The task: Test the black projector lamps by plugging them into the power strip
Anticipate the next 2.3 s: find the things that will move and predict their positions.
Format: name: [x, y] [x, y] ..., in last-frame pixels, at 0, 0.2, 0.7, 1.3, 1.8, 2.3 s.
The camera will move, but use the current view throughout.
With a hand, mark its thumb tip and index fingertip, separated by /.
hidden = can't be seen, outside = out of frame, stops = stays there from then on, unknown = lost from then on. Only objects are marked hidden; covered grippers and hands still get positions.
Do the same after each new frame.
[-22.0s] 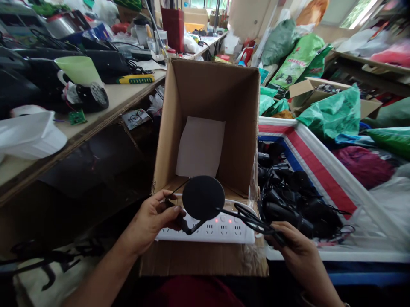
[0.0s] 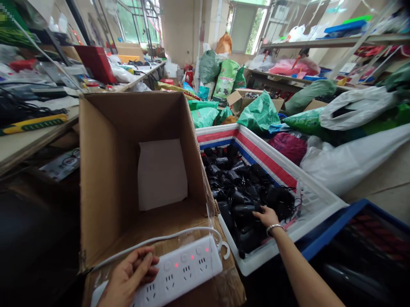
black projector lamp with cord: [249, 212] [254, 203] [189, 264] [193, 280] [201, 304] outside
left hand: [158, 250]/[155, 251] [158, 250]/[156, 251] [181, 266]/[179, 235] outside/[183, 255] outside/[187, 268] outside/[134, 306]
right hand: [255, 202]/[257, 203] [262, 204]/[266, 196] [195, 301]/[187, 300] [210, 254]/[199, 241] [263, 245]/[258, 222] [250, 238]/[249, 231]

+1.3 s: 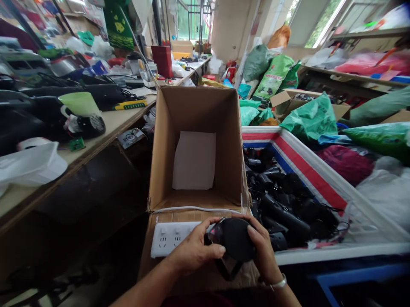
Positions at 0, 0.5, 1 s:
black projector lamp with cord: [232, 240] [243, 255] [221, 258]
left hand: [224, 253]/[224, 222] [227, 268]/[229, 230] [195, 285]/[208, 228]
right hand: [248, 227]/[236, 217] [295, 246]/[292, 225] [283, 234]/[282, 229]

